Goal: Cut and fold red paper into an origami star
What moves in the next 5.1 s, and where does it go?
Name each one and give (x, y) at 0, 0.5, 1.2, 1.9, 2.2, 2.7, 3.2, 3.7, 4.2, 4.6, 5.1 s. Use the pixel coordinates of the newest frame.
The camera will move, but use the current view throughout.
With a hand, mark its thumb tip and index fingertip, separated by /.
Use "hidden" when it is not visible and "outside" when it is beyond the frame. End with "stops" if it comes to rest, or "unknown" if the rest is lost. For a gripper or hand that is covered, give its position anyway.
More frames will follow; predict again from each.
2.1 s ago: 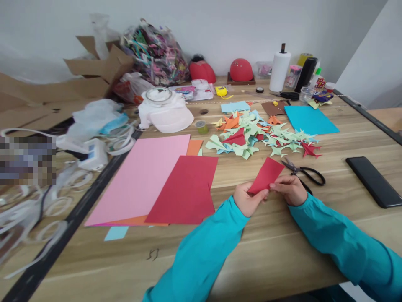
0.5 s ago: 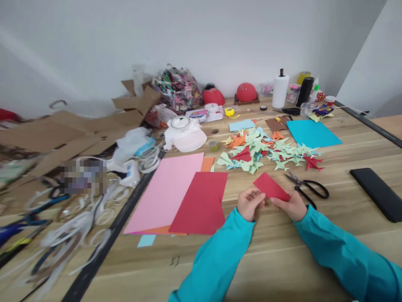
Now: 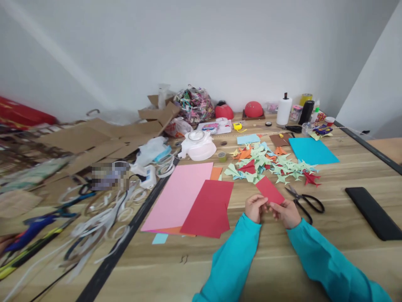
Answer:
small folded red paper: (270, 190) (270, 192) (271, 193) (267, 194) (271, 196) (270, 190) (270, 194) (270, 202) stops
left hand: (269, 197)/(266, 201) (265, 194)/(264, 197) (256, 187)/(259, 190) (262, 192)/(261, 195) (263, 192)/(263, 190) (268, 199)/(268, 195) stops
right hand: (271, 204)/(270, 204) (268, 203)/(267, 206) (269, 205)/(271, 211) (278, 197)/(276, 201) (273, 194)/(274, 194) (276, 190)/(275, 191) (270, 198)/(273, 186) (268, 198)/(270, 196) (269, 196)/(270, 193) stops

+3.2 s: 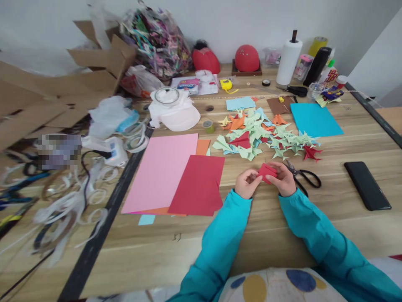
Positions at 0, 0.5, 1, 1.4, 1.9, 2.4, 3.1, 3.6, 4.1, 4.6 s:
small folded red paper: (267, 173) (266, 181) stops
right hand: (267, 177)/(270, 164) (265, 177)/(266, 174) (265, 175)/(266, 172) (266, 174)/(268, 172) (266, 174)/(268, 172) (267, 176)/(268, 174) (265, 175)/(267, 172) (266, 174)/(267, 172) (265, 176)/(267, 173) (266, 177)/(267, 176)

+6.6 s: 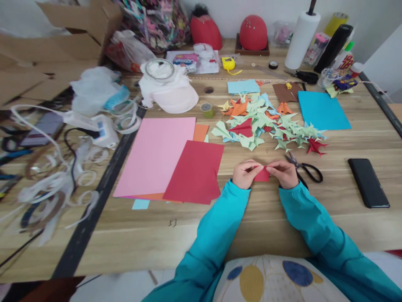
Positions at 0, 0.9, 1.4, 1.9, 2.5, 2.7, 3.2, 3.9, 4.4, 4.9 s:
small folded red paper: (263, 174) (261, 173) (262, 175) (261, 175) (263, 171) (264, 170) (264, 170) (268, 180) (269, 181) (273, 175)
left hand: (264, 167)/(264, 168) (262, 165)/(261, 165) (263, 166)/(264, 168) (263, 166)/(264, 166) (261, 165)/(251, 176) (262, 165)/(248, 177) (263, 165)/(263, 169) (267, 172)/(265, 181) (266, 174)/(262, 183) (263, 175)/(264, 183)

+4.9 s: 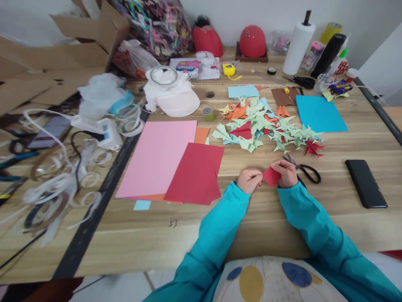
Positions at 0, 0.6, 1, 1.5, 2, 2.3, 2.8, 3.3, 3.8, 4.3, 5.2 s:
small folded red paper: (271, 175) (269, 178) (269, 178) (271, 177) (267, 180) (266, 182) (271, 174) (271, 171) (266, 170) (262, 176) (259, 174)
left hand: (262, 176)/(263, 183) (265, 172)/(265, 176) (267, 172)/(267, 180) (268, 173)/(268, 180) (265, 172)/(265, 176) (265, 173)/(265, 180) (262, 174)/(264, 180) (259, 171)/(261, 175) (265, 168)/(265, 171) (262, 167)/(263, 169) (259, 164)/(258, 163)
right hand: (270, 165)/(272, 168) (267, 166)/(269, 169) (267, 169)/(268, 170) (269, 167)/(267, 169) (265, 171)/(266, 171) (264, 171)/(265, 174) (272, 162)/(273, 166) (275, 160)/(275, 164) (272, 163)/(269, 163) (264, 170)/(265, 170) (264, 170)/(264, 170)

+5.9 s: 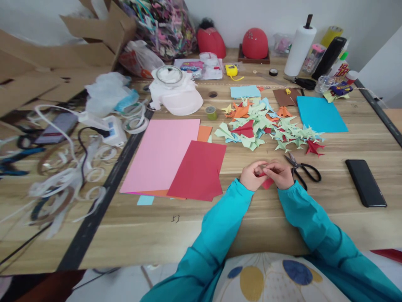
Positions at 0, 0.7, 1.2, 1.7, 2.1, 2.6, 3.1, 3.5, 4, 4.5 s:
small folded red paper: (267, 181) (276, 166) (271, 170) (268, 161) (265, 160) (265, 160) (263, 156) (271, 167) (269, 171) (260, 162)
left hand: (271, 175)/(268, 163) (270, 176)/(266, 162) (272, 178)/(269, 166) (268, 170)/(263, 163) (267, 169)/(261, 162) (264, 165)/(261, 162) (258, 162)/(254, 163) (275, 184)/(273, 181) (266, 168)/(261, 166) (259, 161)/(254, 162)
right hand: (264, 170)/(264, 169) (281, 156)/(281, 160) (274, 160)/(275, 162) (279, 157)/(274, 159) (274, 161)/(271, 161) (274, 161)/(272, 162) (268, 164)/(270, 161) (281, 156)/(280, 159) (277, 160)/(277, 156) (261, 176)/(261, 168)

